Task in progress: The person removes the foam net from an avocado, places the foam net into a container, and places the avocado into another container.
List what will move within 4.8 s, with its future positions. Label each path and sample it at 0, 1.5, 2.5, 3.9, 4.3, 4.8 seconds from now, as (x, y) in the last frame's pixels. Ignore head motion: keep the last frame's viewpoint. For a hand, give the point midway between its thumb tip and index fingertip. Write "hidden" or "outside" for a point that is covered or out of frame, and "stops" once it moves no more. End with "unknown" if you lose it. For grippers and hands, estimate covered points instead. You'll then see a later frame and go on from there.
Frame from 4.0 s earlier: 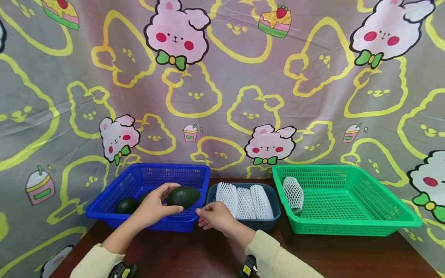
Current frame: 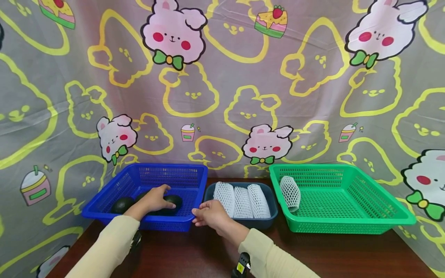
left hand: (172, 199) (179, 189) (230, 194) (281, 204) (283, 204) (285, 206)
right hand: (193, 211) (214, 200) (265, 184) (293, 185) (295, 182) (293, 185)

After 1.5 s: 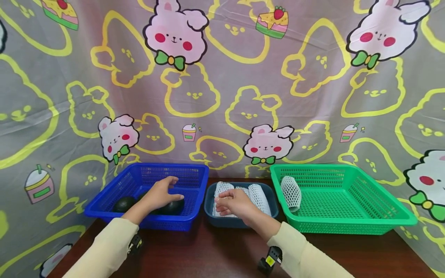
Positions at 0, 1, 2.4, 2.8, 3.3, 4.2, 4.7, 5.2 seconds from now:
left hand: (180, 188) (231, 193) (282, 204) (284, 204) (286, 206) (287, 208) stops
right hand: (215, 199) (266, 184) (294, 185) (296, 182) (294, 185) (291, 188) (290, 192) (290, 192)

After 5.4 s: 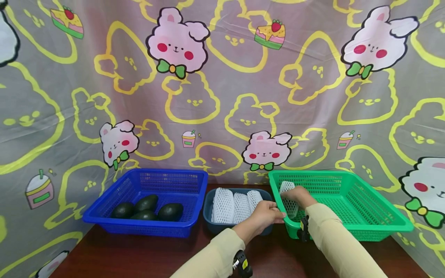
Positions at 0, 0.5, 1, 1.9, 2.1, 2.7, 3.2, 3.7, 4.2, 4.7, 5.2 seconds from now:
dark green avocado: (289, 202) (291, 202) (292, 197) (290, 194) (286, 196) (274, 213) (259, 230) (246, 244) (239, 250) stops
white foam net: (289, 200) (290, 200) (291, 196) (289, 194) (285, 196) (273, 213) (259, 230) (245, 244) (238, 250) stops
left hand: (286, 214) (285, 214) (285, 213) (271, 221) (268, 225) (249, 234) (238, 235) (228, 237) (221, 239) stops
right hand: (289, 197) (291, 197) (292, 193) (288, 193) (285, 193) (272, 210) (258, 232) (247, 247) (240, 254) stops

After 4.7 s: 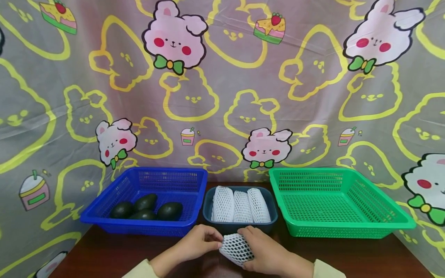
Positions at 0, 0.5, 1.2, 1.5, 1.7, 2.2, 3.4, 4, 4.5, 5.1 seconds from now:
dark green avocado: (238, 249) (238, 247) (242, 246) (242, 246) (242, 246) (242, 246) (238, 246) (233, 244) (227, 242) (227, 242)
left hand: (223, 244) (224, 241) (228, 244) (228, 245) (229, 245) (231, 249) (228, 247) (228, 248) (225, 243) (225, 244)
right hand: (238, 252) (238, 251) (245, 248) (248, 250) (248, 252) (247, 252) (250, 255) (252, 254) (257, 247) (249, 247)

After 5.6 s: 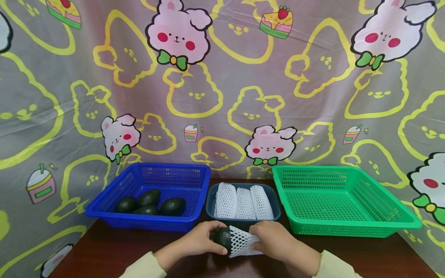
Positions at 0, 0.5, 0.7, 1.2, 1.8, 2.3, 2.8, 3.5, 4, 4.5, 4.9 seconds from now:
dark green avocado: (229, 239) (223, 239) (222, 238) (218, 240) (217, 241) (215, 241) (214, 241) (214, 241) (214, 242) (214, 240) (208, 229)
white foam net: (245, 242) (253, 239) (257, 238) (262, 226) (252, 191) (248, 192) (247, 197) (245, 201) (247, 201) stops
left hand: (227, 241) (222, 239) (220, 239) (216, 241) (214, 243) (213, 243) (212, 242) (212, 243) (212, 243) (211, 241) (204, 230)
right hand: (251, 246) (257, 242) (260, 239) (267, 224) (257, 191) (254, 193) (253, 201) (250, 206) (255, 196) (253, 195) (235, 201)

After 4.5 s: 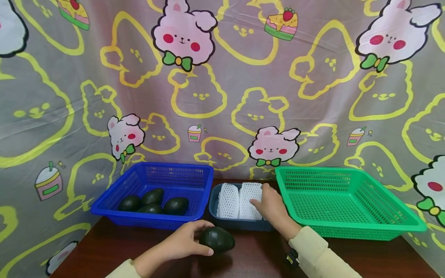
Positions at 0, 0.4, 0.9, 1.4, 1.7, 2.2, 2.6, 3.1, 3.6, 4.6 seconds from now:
dark green avocado: (217, 239) (211, 229) (200, 210) (189, 190) (186, 184) (181, 181) (178, 182) (176, 186) (176, 190) hidden
left hand: (214, 241) (208, 230) (195, 210) (185, 190) (183, 184) (179, 183) (176, 184) (173, 188) (173, 191) unknown
right hand: (256, 196) (238, 201) (216, 209) (202, 215) stops

